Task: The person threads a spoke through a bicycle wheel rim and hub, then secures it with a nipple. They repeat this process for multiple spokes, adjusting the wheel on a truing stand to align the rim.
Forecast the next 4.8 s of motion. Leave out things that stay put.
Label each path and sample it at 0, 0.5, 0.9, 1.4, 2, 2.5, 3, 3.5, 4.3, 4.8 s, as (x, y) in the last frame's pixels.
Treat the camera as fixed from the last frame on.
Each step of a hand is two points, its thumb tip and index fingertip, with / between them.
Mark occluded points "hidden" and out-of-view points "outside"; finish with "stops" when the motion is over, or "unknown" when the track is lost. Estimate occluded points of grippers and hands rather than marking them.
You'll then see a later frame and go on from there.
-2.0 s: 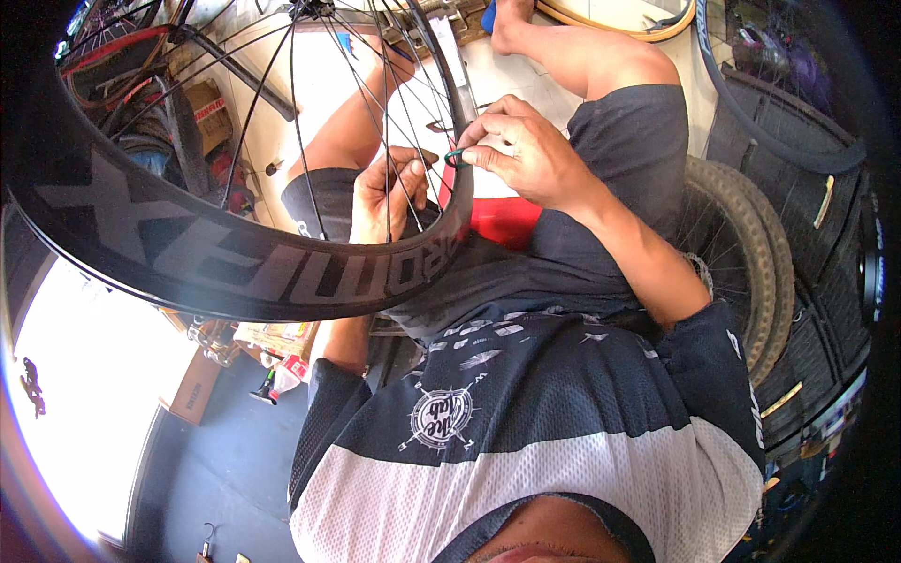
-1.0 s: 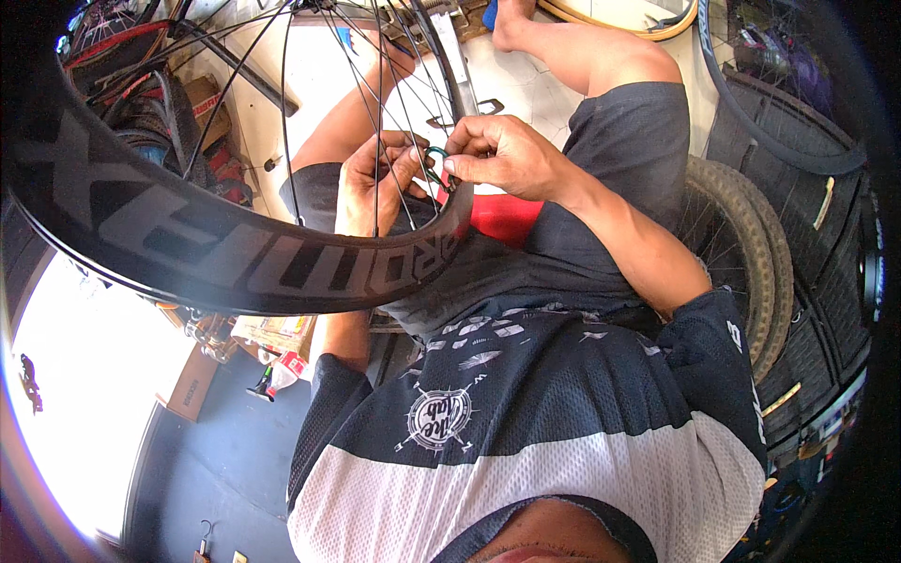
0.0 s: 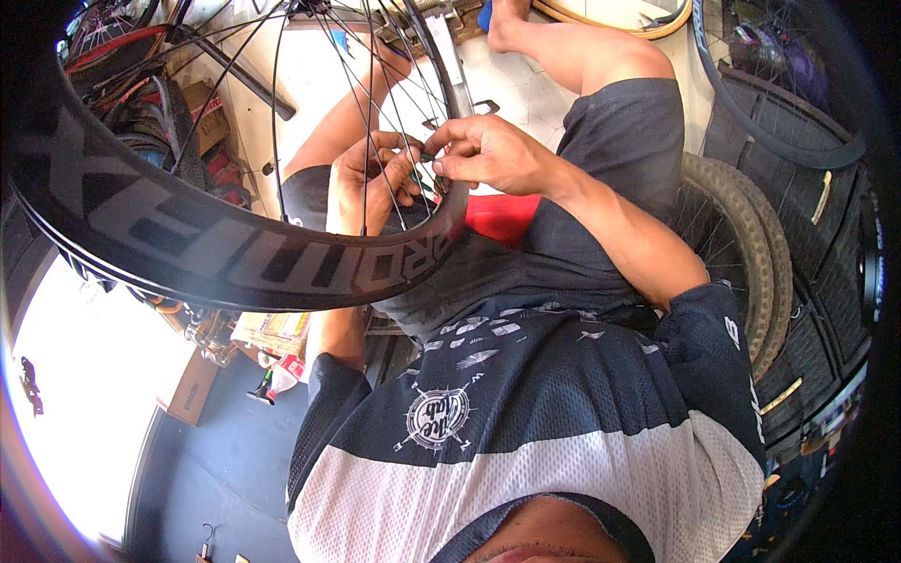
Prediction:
black deep-rim bicycle wheel: (225, 225) (225, 227) (225, 225) (225, 208) (225, 216) (228, 214) (226, 217) (226, 217) (227, 211) (226, 204)
small green spoke wrench: (431, 166) (427, 171) (449, 142) (450, 152) (442, 161) stops
left hand: (412, 152)/(413, 150) (413, 145)/(410, 152) (400, 143)/(405, 151) (433, 127)/(425, 124) (437, 126)/(430, 124) (436, 124)/(430, 133) stops
right hand: (432, 173)/(425, 164) (425, 179)/(423, 164) (446, 142)/(434, 126) (440, 148)/(434, 144) (446, 161)/(431, 156) (435, 167)/(450, 148) (442, 149)/(442, 133) (443, 160)/(446, 150) (436, 163)/(446, 138) (446, 155)/(454, 154)

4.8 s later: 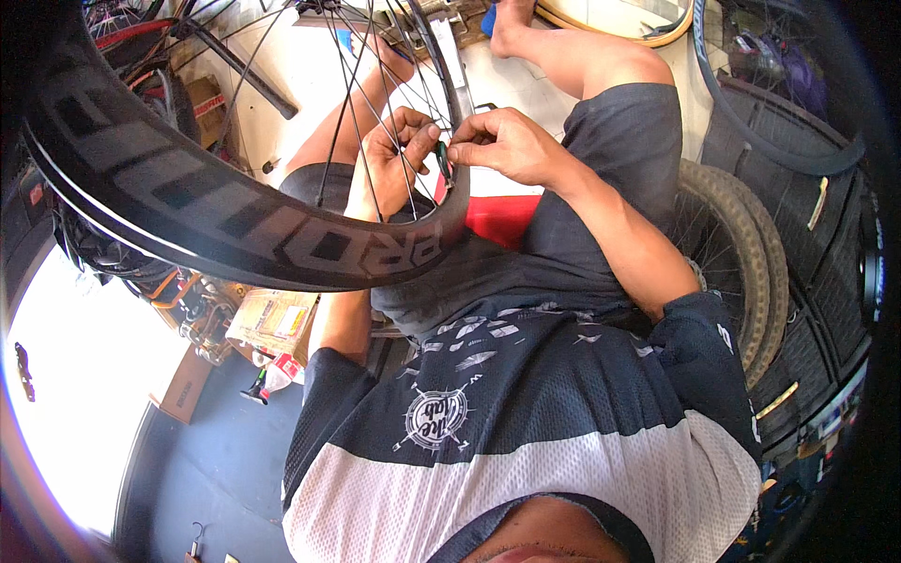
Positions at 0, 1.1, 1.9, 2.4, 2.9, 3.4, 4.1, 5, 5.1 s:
small green spoke wrench: (442, 156) (452, 139) (439, 146) (438, 145) (451, 122) (461, 111) stops
left hand: (437, 126)/(435, 133) (432, 139)/(431, 145) (429, 139)/(427, 139) (424, 135)/(427, 135) (440, 164)/(438, 160) (451, 176)/(444, 186) (450, 177)/(447, 180) (440, 180)/(439, 187) (444, 185)/(440, 191)
right hand: (448, 156)/(456, 155) (455, 130)/(464, 140) (437, 152)/(455, 153) (440, 155)/(457, 155) (456, 116)/(464, 133) (467, 101)/(471, 118) stops

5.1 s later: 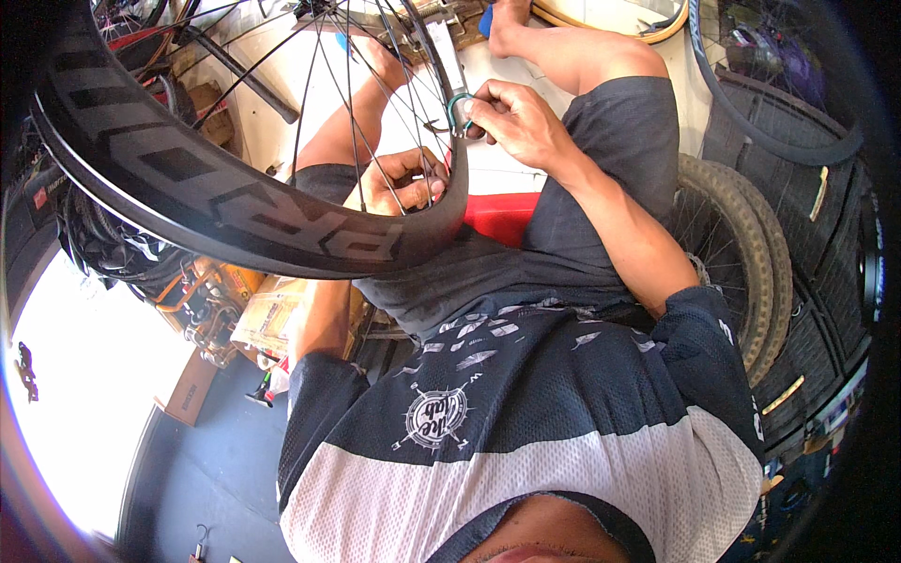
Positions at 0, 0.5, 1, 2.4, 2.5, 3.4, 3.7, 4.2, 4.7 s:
small green spoke wrench: (459, 111) (461, 112) (459, 112) (459, 115) (460, 115) (459, 115) (458, 116) (461, 115) (479, 112)
left hand: (442, 183)/(438, 189) (424, 165)/(426, 171) (449, 180)/(442, 179) (450, 181)/(438, 180) (448, 178)/(435, 180) (439, 164)/(428, 186) (448, 181)/(440, 194) (426, 170)/(421, 175) (447, 183)/(430, 198)

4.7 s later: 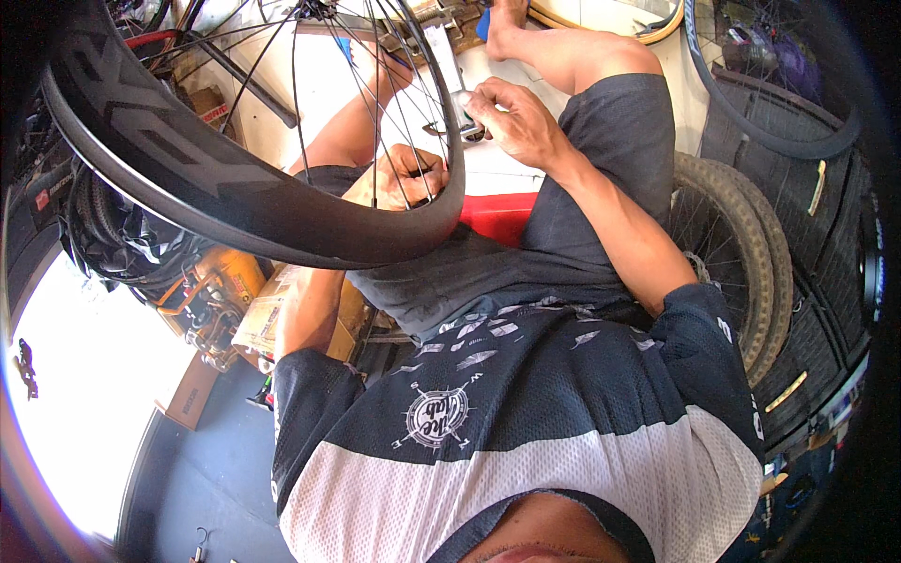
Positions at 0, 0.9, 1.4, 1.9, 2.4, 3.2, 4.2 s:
left hand: (445, 182)/(429, 197) (454, 173)/(438, 184) (442, 180)/(441, 175) (429, 167)/(407, 188) (434, 173)/(441, 170) (447, 168)/(435, 188) (406, 147)/(400, 177)
right hand: (464, 100)/(470, 118) (458, 118)/(467, 116) stops

